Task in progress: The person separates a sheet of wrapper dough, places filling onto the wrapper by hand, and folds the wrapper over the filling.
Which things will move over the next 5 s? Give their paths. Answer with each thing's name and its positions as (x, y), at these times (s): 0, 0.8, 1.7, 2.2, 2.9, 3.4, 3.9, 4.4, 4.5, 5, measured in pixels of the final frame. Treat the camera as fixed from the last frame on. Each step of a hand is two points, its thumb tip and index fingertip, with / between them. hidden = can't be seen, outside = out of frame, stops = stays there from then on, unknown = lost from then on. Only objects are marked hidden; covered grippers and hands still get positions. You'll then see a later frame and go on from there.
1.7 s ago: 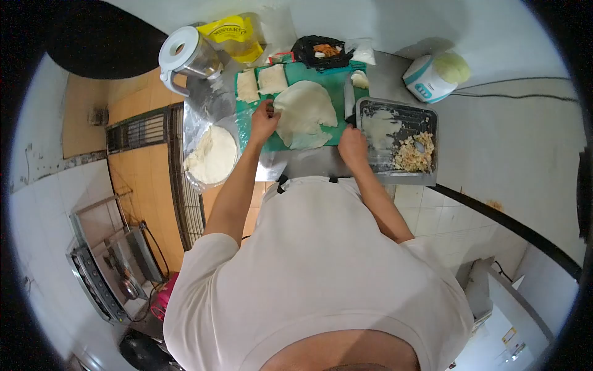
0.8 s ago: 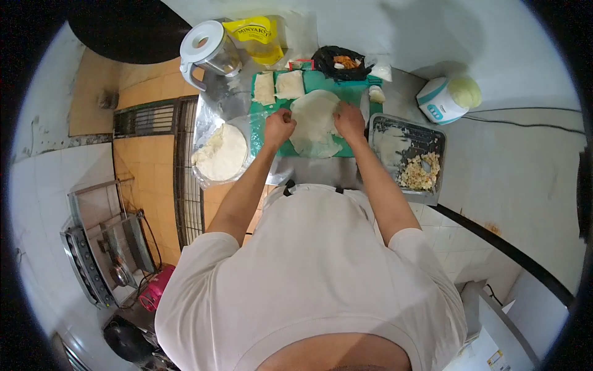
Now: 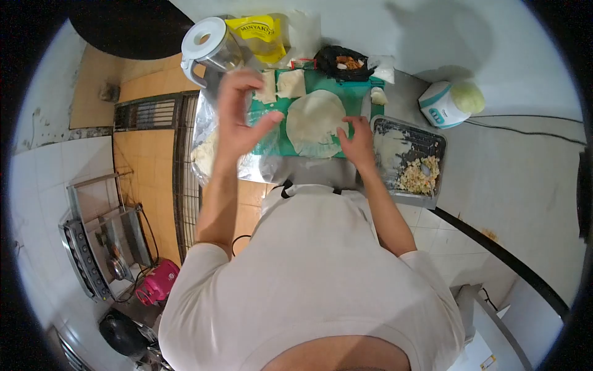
left hand: (281, 114)/(262, 84) (257, 187)/(234, 181) (211, 171)/(186, 132) (108, 315)/(28, 254) unknown
right hand: (340, 130)/(346, 120) (329, 150)/(332, 140) (321, 160)/(323, 149) (329, 157)/(330, 146) (336, 154)/(337, 143) (342, 156)/(342, 146) (342, 155)/(343, 145) (342, 153)/(343, 144) (341, 153)/(343, 143) (336, 120)/(341, 106)

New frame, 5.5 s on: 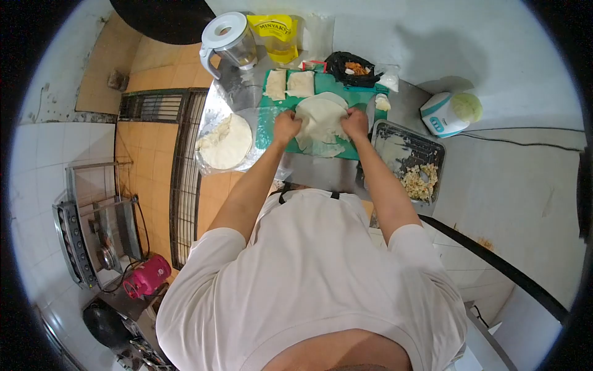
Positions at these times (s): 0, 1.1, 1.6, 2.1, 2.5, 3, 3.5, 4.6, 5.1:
torn thin dough wrapper: (321, 124) (324, 125) (329, 122) (329, 114) (330, 115) (329, 116) (329, 117) (332, 126) (326, 124)
left hand: (299, 120)/(295, 116) (303, 122)/(300, 121) (311, 121)/(307, 118) (312, 112)/(308, 111) (311, 118)/(305, 112) (311, 124)/(301, 112) (313, 124)/(310, 124) (314, 125)/(316, 116) (307, 127)/(304, 110)
right hand: (342, 119)/(348, 110) (351, 114)/(354, 107) (353, 117)/(357, 108) (350, 105)/(356, 104) (350, 116)/(356, 102) (355, 116)/(358, 107) (349, 113)/(350, 111) (352, 122)/(356, 114) (344, 132)/(349, 130)

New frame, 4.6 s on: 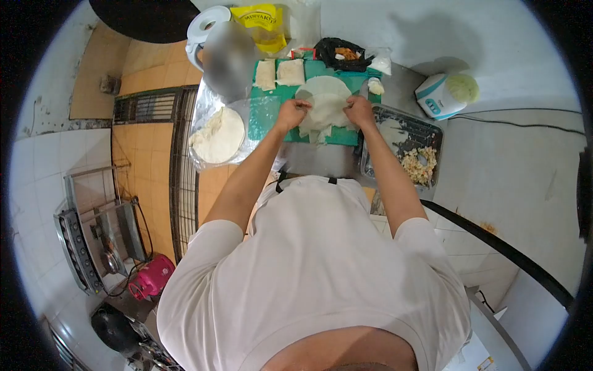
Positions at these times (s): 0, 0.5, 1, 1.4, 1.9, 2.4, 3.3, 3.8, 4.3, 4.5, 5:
torn thin dough wrapper: (324, 113) (318, 111) (316, 113) (317, 112) (313, 142) (291, 146) (267, 144) (272, 146) (316, 133) (324, 131) (325, 116)
left hand: (306, 112)/(308, 103) (299, 115)/(295, 98) (300, 114)/(291, 102) (303, 116)/(295, 107) (292, 146)/(292, 144) (277, 154)/(273, 152) (250, 157)/(248, 156) (256, 157)/(254, 158) (298, 134)/(294, 138) (303, 133)/(300, 135) (303, 106)/(303, 103)
right hand: (345, 108)/(349, 99) (337, 118)/(342, 116) (333, 110)/(343, 102) (336, 106)/(337, 104) (338, 143)/(338, 137) (324, 118)/(331, 111) (329, 119)/(333, 112) (336, 116)/(333, 101) (331, 140)/(330, 133) (344, 135)/(344, 130) (341, 101)/(342, 96)

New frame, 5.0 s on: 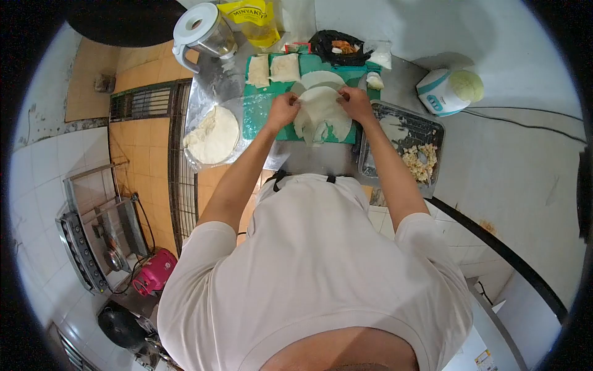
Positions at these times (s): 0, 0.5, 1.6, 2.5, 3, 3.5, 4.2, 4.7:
left hand: (298, 104)/(298, 100) (307, 114)/(312, 99) (317, 133)/(317, 110) (298, 158)/(298, 148) (286, 155)/(282, 154) (272, 147)/(271, 145) (313, 150)/(314, 143) (341, 163)/(342, 150)
right hand: (338, 98)/(339, 93) (334, 101)/(334, 91) (321, 131)/(326, 108) (343, 149)/(343, 140) (319, 156)/(320, 145) (311, 153)/(311, 143) (360, 165)/(361, 165) (426, 192)/(434, 185)

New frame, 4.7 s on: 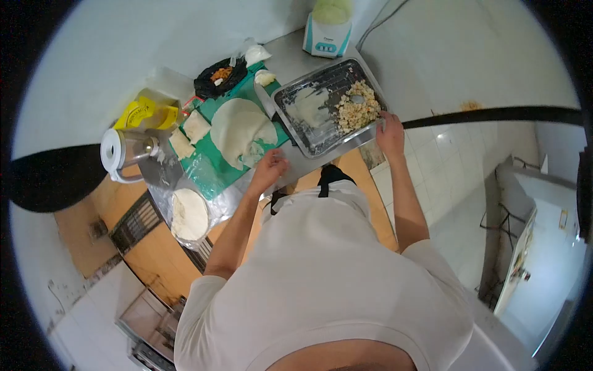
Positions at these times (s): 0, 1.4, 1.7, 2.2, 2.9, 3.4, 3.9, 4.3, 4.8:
metal spoon: (362, 101) (360, 79) (353, 75) (351, 91) (366, 105) (365, 80) (373, 86) (374, 94) (371, 97)
left hand: (286, 162)/(282, 151) (301, 151)/(298, 149) (305, 150)/(300, 149) (306, 153)/(295, 147) (307, 154)/(293, 145) (332, 141)/(326, 129) (363, 115)/(350, 110) (361, 114)/(350, 114) (361, 107)/(353, 106)
right hand: (379, 124)/(382, 112) (377, 86)/(368, 78) (370, 81)/(359, 74) (367, 82)/(355, 87) (391, 109)/(375, 101) (381, 77)/(369, 76) (386, 88)/(378, 84) (388, 100)/(381, 94) (379, 96)/(373, 94)

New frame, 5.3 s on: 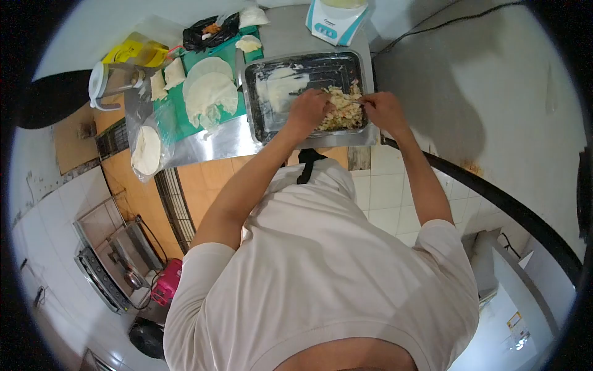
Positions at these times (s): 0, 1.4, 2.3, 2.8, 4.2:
metal spoon: (353, 100) (211, 81) (212, 70) (208, 85) (207, 74)
portion of chopped filling: (338, 99) (200, 86) (205, 87) (200, 88) (201, 89)
left hand: (332, 107)/(327, 100) (199, 93)/(196, 91) (199, 97)/(197, 94) (199, 97)/(195, 90) (195, 101)/(191, 92)
right hand: (366, 104)/(362, 99) (220, 81)/(218, 79) (229, 80)/(223, 67) (218, 96)/(218, 84) (226, 83)/(216, 72)

